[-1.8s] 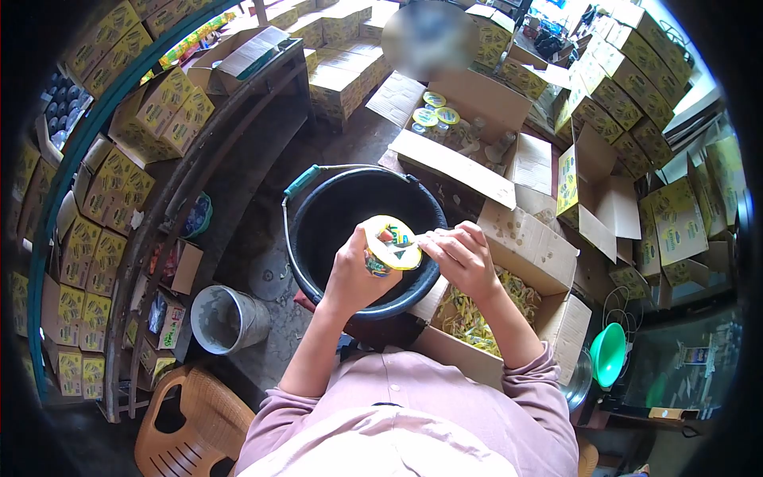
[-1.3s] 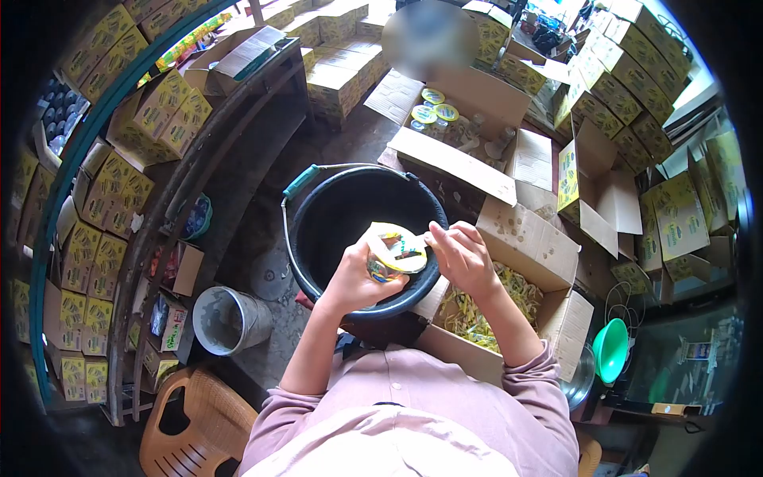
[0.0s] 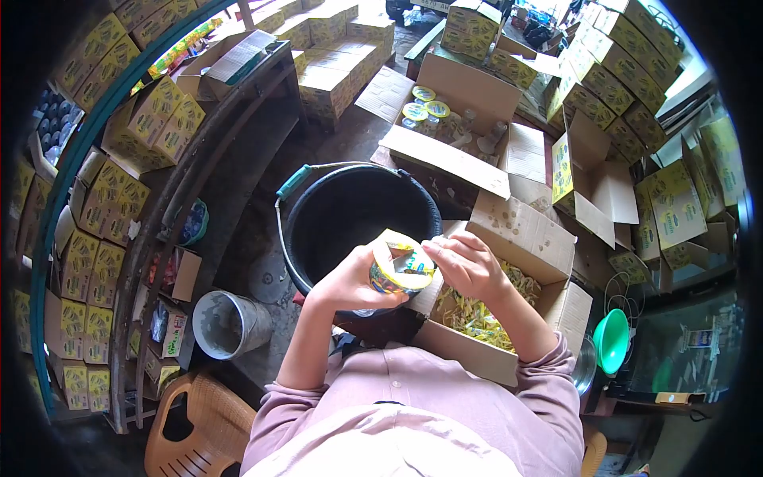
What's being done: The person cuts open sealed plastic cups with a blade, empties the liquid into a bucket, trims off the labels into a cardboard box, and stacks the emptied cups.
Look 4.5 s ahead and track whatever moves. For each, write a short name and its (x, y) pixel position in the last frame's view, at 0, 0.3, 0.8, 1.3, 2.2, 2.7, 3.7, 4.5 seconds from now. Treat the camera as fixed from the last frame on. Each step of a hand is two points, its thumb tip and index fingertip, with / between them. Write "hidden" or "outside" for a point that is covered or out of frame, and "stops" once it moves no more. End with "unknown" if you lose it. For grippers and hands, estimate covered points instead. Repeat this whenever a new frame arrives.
clear plastic cup with yellow rim: (396, 268) (397, 272) (391, 266) (396, 237) (400, 261) (397, 280) (407, 247) (405, 280)
small metal cutter blade: (420, 248) (419, 251) (418, 242) (423, 222) (434, 232) (426, 235) (438, 217) (425, 238)
left hand: (403, 295)/(411, 255) (400, 304)/(412, 276) (391, 294)/(411, 259) (414, 254)/(389, 217) (406, 296)/(416, 262) (370, 305)/(428, 291) (421, 275)/(418, 227) (395, 308)/(428, 287)
right hand: (436, 253)/(428, 245) (432, 258)/(425, 250) (432, 254)/(424, 243) (438, 233)/(420, 212) (437, 250)/(426, 231) (427, 255)/(414, 242) (440, 231)/(431, 207) (428, 254)/(422, 236)

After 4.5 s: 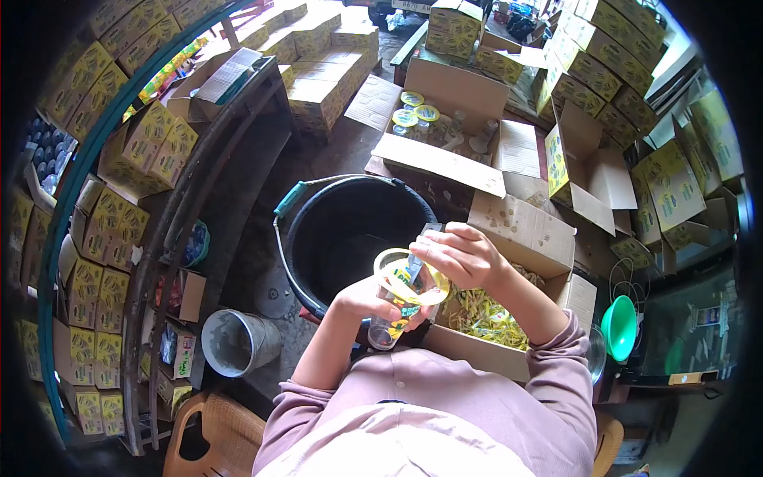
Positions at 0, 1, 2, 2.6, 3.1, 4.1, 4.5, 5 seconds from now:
clear plastic cup with yellow rim: (404, 290) (377, 279) (423, 238) (393, 259) (391, 245) (520, 319) (517, 320) (506, 312)
small metal cutter blade: (421, 247) (420, 220) hidden (495, 263) (441, 250) (553, 325) (556, 309) (548, 304)
left hand: (396, 318)/(428, 295) (361, 301)/(404, 269) (427, 264)/(415, 218) (411, 286)/(388, 240) (408, 270)/(371, 227) (523, 339)/(517, 306) (517, 343)/(522, 306) (503, 341)/(509, 293)
right hand: (425, 262)/(417, 246) (424, 238)/(414, 224) (545, 322)/(544, 320) (488, 284)/(492, 276) (437, 266)/(443, 256) (546, 332)/(557, 330) (549, 324)/(560, 321) (538, 322)/(550, 315)

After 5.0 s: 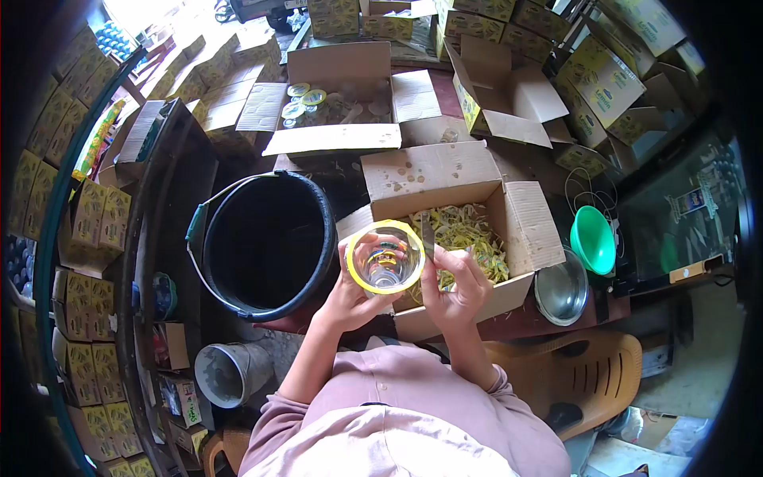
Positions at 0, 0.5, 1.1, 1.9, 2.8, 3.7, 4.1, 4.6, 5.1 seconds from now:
clear plastic cup with yellow rim: (385, 258) (410, 275) (448, 279) (455, 246) (449, 243) (448, 241) (449, 242) (456, 249) (454, 247)
small metal cutter blade: (428, 234) (448, 255) (487, 267) (493, 231) (492, 234) (489, 238) (491, 237) (494, 227) (492, 230)
left hand: (401, 291)/(373, 237) (419, 304)/(395, 251) (455, 309)/(441, 257) (468, 276)/(457, 227) (465, 271)/(445, 221) (467, 268)/(441, 221) (467, 269)/(441, 221) (466, 274)/(449, 225) (463, 275)/(451, 226)
right hand: (427, 258)/(431, 246) (450, 277)/(453, 264) (484, 288)/(492, 281) (490, 254)/(497, 239) (484, 255)/(493, 247) (479, 258)/(489, 252) (481, 255)/(492, 249) (487, 246)/(495, 238) (486, 247)/(495, 239)

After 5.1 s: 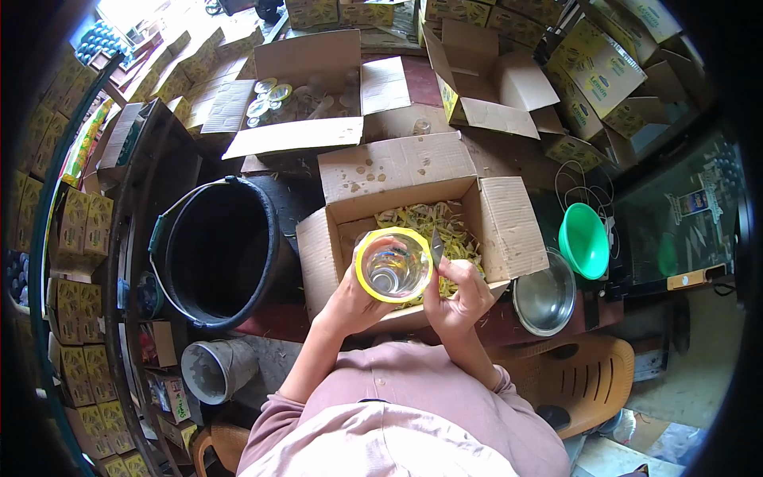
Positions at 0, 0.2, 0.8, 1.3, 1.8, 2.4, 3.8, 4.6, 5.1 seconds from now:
left hand: (406, 296)/(388, 241) (406, 300)/(396, 246) (407, 301)/(396, 243) (401, 307)/(409, 249) (396, 293)/(391, 230) (404, 303)/(402, 239) (406, 305)/(412, 255) (406, 294)/(400, 243) (416, 304)/(405, 241)

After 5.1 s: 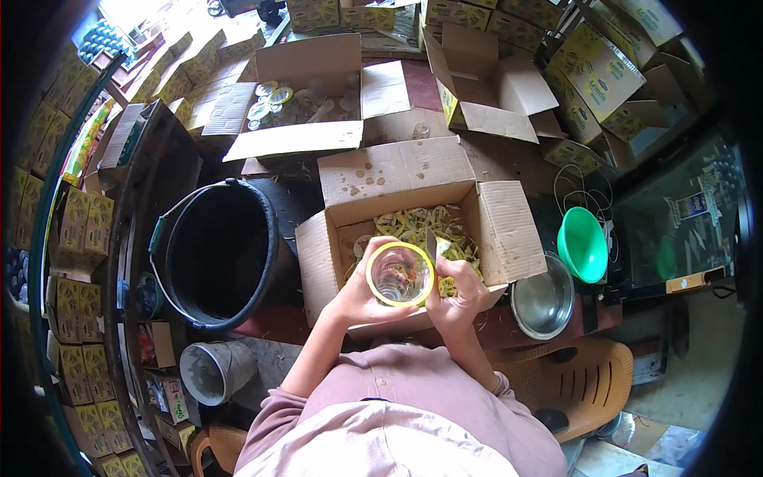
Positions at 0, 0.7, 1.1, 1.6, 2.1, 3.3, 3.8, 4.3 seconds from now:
clear plastic cup with yellow rim: (399, 274) (396, 263) (397, 263) (400, 269) (392, 258) (396, 257) (402, 267) (397, 259)
left hand: (413, 307)/(403, 245) (409, 291)/(398, 241) (404, 292)/(402, 243) (405, 300)/(407, 246) (405, 288)/(394, 233) (415, 286)/(394, 234) (412, 298)/(402, 245) (412, 290)/(397, 235)
right hand: (431, 270)/(435, 259) (432, 269)/(434, 260) (433, 269)/(436, 260) (432, 267)/(439, 257) (426, 278)/(435, 274) stops

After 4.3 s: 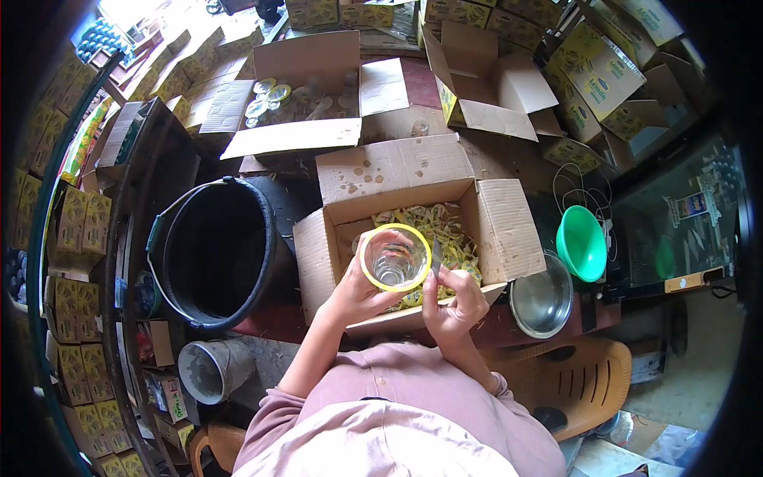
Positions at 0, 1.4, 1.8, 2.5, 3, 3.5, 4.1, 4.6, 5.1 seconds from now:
clear plastic cup with yellow rim: (396, 258) (397, 256) (399, 257) (401, 258) (399, 264) (394, 265) (402, 277) (390, 260) (394, 262)
small metal cutter blade: (436, 256) (438, 254) (442, 248) (447, 243) (437, 242) (432, 249) stops
left hand: (411, 289)/(396, 233) (413, 286)/(393, 233) (411, 286)/(395, 235) (411, 291)/(401, 237) (414, 294)/(404, 240) (412, 295)/(394, 245) (411, 307)/(406, 252) (401, 287)/(389, 230) (409, 293)/(396, 235)

